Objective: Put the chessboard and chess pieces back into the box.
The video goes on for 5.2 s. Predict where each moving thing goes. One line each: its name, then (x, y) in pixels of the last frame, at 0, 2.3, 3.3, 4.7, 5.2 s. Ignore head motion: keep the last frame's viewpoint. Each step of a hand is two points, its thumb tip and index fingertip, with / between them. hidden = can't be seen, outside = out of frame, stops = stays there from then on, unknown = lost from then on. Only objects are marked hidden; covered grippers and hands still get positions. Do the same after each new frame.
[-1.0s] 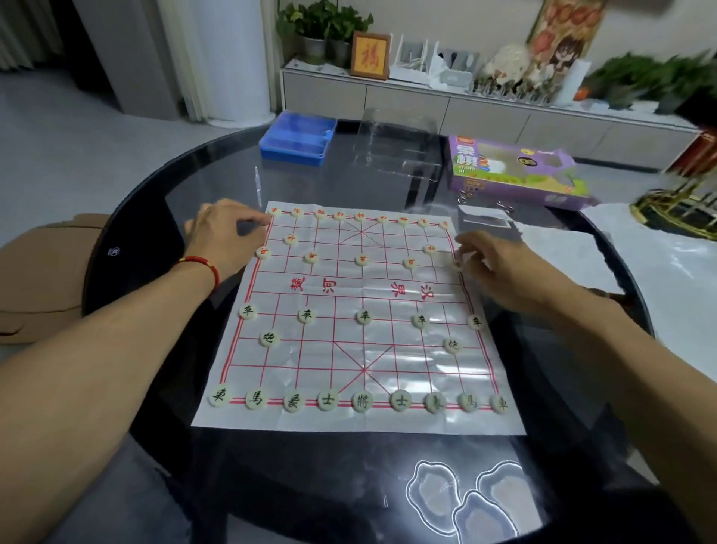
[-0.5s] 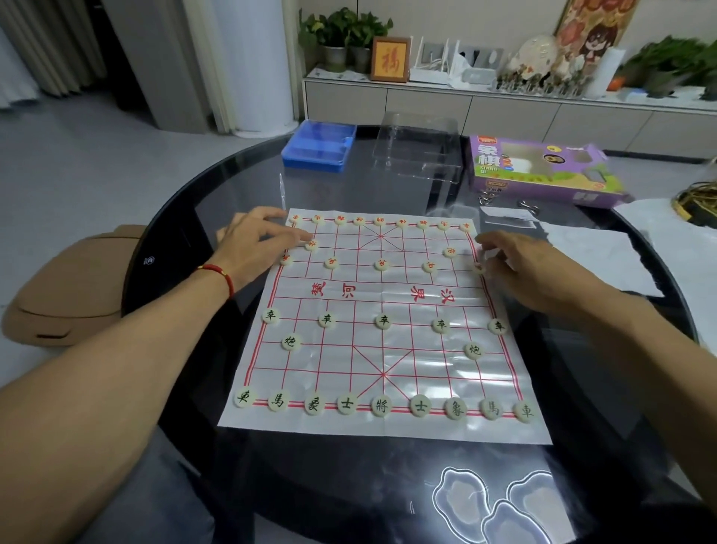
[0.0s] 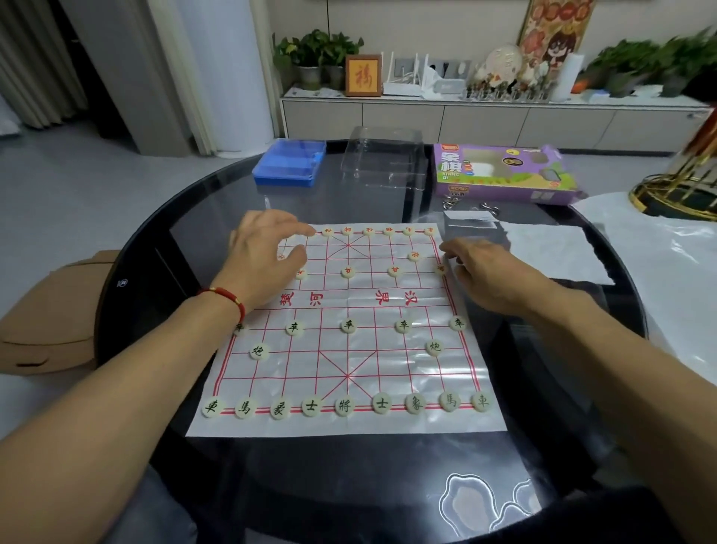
clear plastic tray: (383, 159) (386, 156) (314, 158) (347, 173) (346, 180)
metal ring puzzle: (450, 202) (450, 202) hidden (382, 202) (381, 216)
metal ring puzzle: (490, 209) (485, 186) (304, 197) (319, 215) (323, 220)
left hand: (301, 243)/(310, 229) (354, 168)/(336, 163) (291, 189)/(285, 188) (310, 207)/(313, 212) (311, 211)/(312, 216)
right hand: (450, 265)/(442, 248) (491, 188)/(486, 178) (394, 128)/(384, 131) (426, 177)/(412, 166) (484, 238)/(483, 237)

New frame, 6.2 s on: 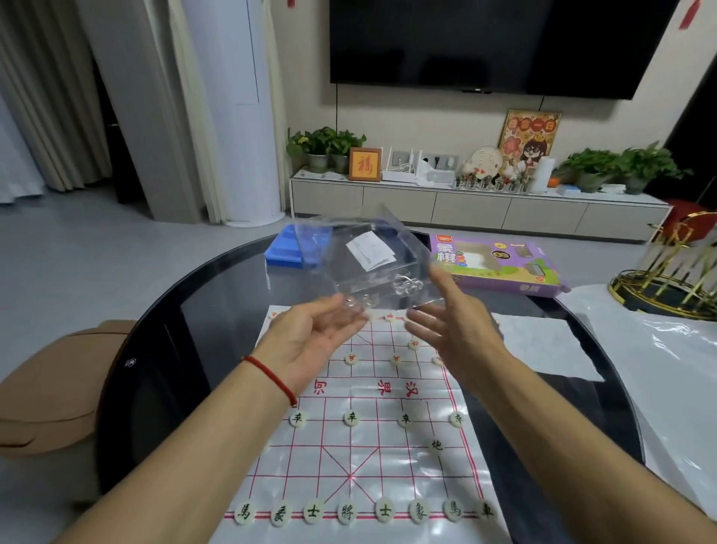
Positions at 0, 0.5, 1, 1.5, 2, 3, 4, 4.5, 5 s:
clear plastic tray: (364, 260) (418, 250) (421, 259) (419, 263) (415, 282) (417, 275) (601, 268) (610, 271) (591, 273)
blue compartment tray: (297, 246) (297, 246) (309, 240) (283, 237) (419, 256) (392, 254) (597, 261) (608, 262) (590, 264)
purple chess box: (496, 264) (496, 264) (496, 264) (496, 264) (496, 264) (496, 264) (496, 264) (445, 259) (439, 257)
small white paper slip: (371, 250) (394, 248) (395, 259) (394, 267) hidden hidden hidden hidden hidden
left hand: (349, 303)/(354, 302) (330, 270)/(323, 268) (327, 259)/(280, 237) (312, 221)/(279, 247) (442, 243)/(391, 266) (359, 259)/(362, 256) (480, 293)/(487, 276) (441, 291)/(423, 259) (451, 263)/(431, 278)
right hand: (427, 267)/(423, 288) (446, 253)/(442, 258) (452, 259)/(448, 264) (451, 266)/(449, 270) (413, 278)/(434, 264) (434, 274)/(428, 265) (625, 283)/(626, 287) (632, 282)/(629, 283) (636, 285)/(624, 282)

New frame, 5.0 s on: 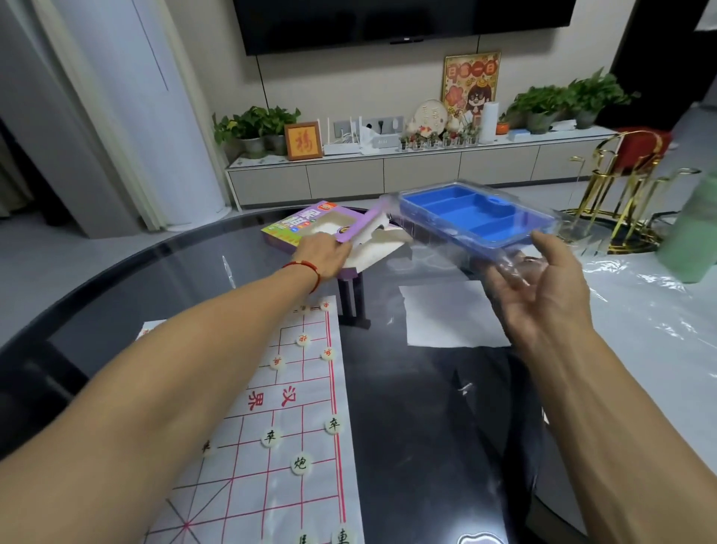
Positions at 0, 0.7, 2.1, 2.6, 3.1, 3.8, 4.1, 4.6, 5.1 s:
clear plastic tray: (476, 227) (377, 265) (275, 238) (224, 249) (210, 263) (189, 267) (170, 266) (131, 246) (107, 221)
blue compartment tray: (473, 216) (361, 264) (242, 235) (201, 241) (147, 231) (171, 270) (155, 270) (123, 248) (98, 222)
purple chess box: (334, 233) (281, 227) (117, 230) (87, 231) (140, 243) (158, 250) (139, 250) (101, 222) (86, 208)
left hand: (347, 238)/(334, 258) (261, 230)/(259, 242) (119, 249)/(153, 228) (93, 282)/(106, 235) (96, 300)/(115, 262) (98, 290)/(104, 245) (83, 285)/(83, 245) outside/(27, 206) outside
right hand: (518, 233)/(516, 231) (443, 258)/(431, 255) (325, 232)/(321, 224) (239, 250)/(239, 251) (211, 232)/(228, 233) (236, 233)/(252, 229) (228, 231)/(238, 219) (208, 218)/(216, 166) (235, 171)/(221, 157)

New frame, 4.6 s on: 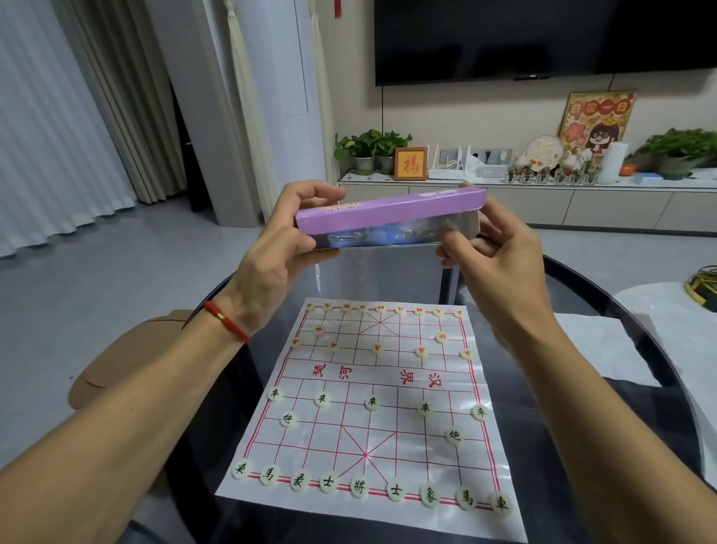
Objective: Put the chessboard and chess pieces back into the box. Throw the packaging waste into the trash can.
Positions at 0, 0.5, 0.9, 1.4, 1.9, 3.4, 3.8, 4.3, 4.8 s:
clear plastic tray: (392, 234) (384, 215) (386, 216) (365, 210) hidden hidden hidden hidden hidden
blue compartment tray: (387, 236) (378, 216) (382, 216) (362, 211) (209, 266) hidden hidden (222, 269) (257, 249)
purple chess box: (390, 215) (384, 204) (387, 202) (355, 195) (161, 262) (134, 301) (133, 299) (200, 294) (249, 265)
left hand: (322, 244)/(338, 199) (307, 220)/(328, 185) (300, 214)/(332, 178) (276, 202)/(304, 172) (106, 284)/(127, 242) (73, 319)/(95, 289) (101, 326)/(96, 275) (166, 299)/(183, 299) (221, 281)/(223, 272)
right hand: (446, 223)/(455, 186) (484, 192)/(462, 180) (469, 195)/(467, 177) (447, 205)/(439, 162) (270, 240)/(254, 206) (231, 266)/(219, 255) (239, 277)/(234, 257) (274, 310)/(273, 279) (365, 331)/(352, 307)

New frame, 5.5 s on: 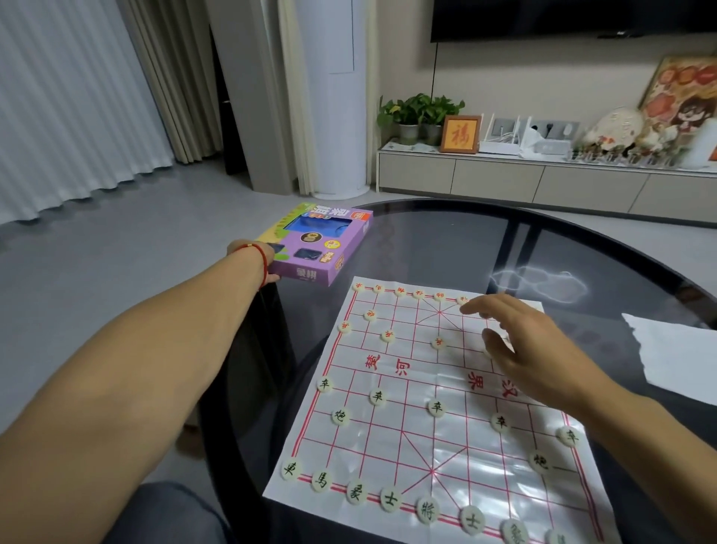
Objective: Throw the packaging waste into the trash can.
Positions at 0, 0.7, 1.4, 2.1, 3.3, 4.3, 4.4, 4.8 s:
white glossy plastic bag: hidden outside outside (663, 236) (506, 225) (417, 272) (420, 278) (428, 296)
left hand: (286, 248)/(271, 250) (566, 309)/(578, 276) outside (566, 160)/(638, 170) (398, 122)/(363, 115) (376, 218)/(386, 225) (370, 226)/(384, 229) (361, 263)/(374, 249)
right hand: (487, 331)/(462, 308) outside outside outside outside (492, 276)/(485, 269) (503, 275)/(505, 263) (518, 290)/(509, 266)

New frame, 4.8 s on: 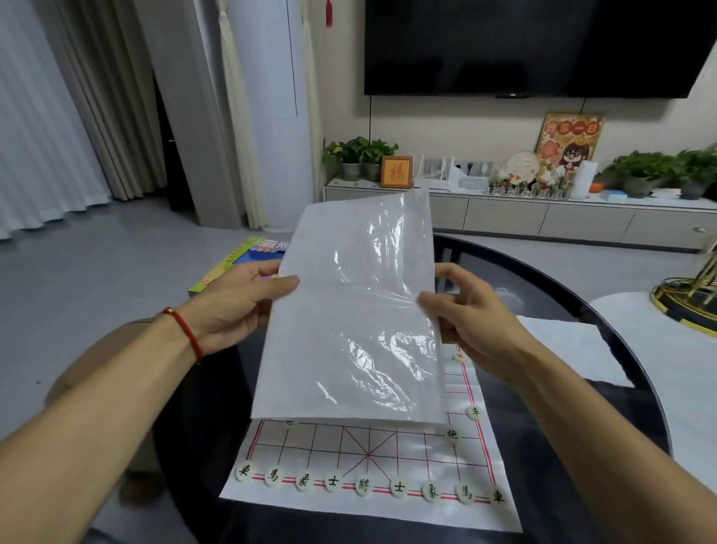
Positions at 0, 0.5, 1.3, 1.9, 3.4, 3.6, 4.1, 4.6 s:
white glossy plastic bag: (356, 308) (359, 340) (333, 315) (339, 335) (353, 327) (357, 326) (365, 327) (367, 327)
left hand: (300, 285)/(312, 274) (274, 308)/(299, 305) (309, 310)/(323, 302) (314, 312)/(327, 305) (329, 323)/(334, 306) (334, 337)/(326, 298) (367, 297)/(345, 291) (372, 293)/(355, 290)
right hand: (420, 298)/(414, 280) (430, 311)/(423, 319) (432, 261)/(372, 298) (381, 317)/(366, 307) (383, 325)/(391, 267) (374, 294)/(397, 273) (376, 282)/(384, 297) (382, 282)/(385, 298)

